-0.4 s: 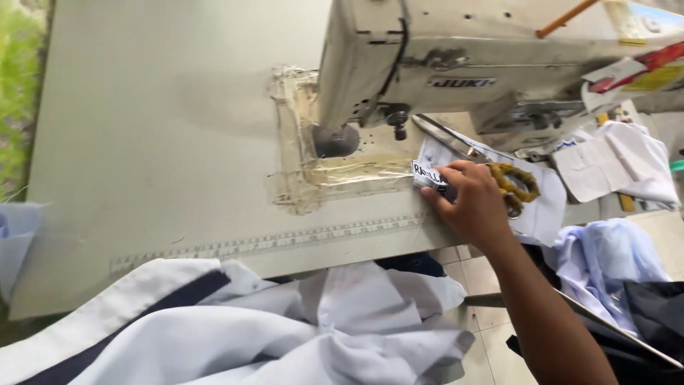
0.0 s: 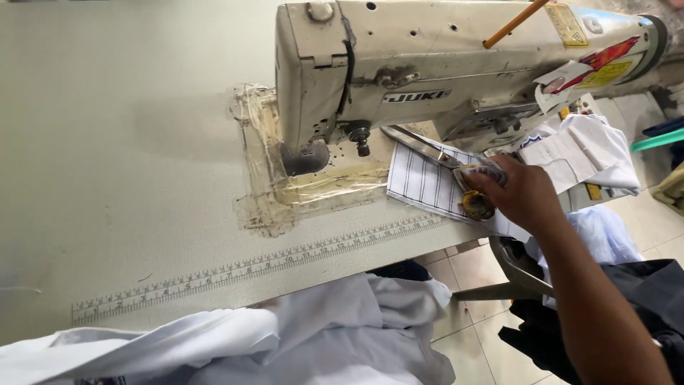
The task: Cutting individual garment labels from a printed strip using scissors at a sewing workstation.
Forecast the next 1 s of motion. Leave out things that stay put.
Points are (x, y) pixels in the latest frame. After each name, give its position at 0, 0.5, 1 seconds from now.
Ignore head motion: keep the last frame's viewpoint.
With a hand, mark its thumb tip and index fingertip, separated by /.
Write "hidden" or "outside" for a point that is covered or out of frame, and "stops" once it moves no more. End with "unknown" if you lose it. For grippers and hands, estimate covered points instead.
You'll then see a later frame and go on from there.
scissors with yellow wrapped handles: (449, 164) (458, 164) (612, 265)
small printed name label: (486, 172) (473, 175) (634, 280)
white fabric strip with black rectangles: (444, 187) (453, 190) (467, 210)
right hand: (475, 175)/(487, 170) (468, 192)/(485, 185) (595, 287)/(592, 286)

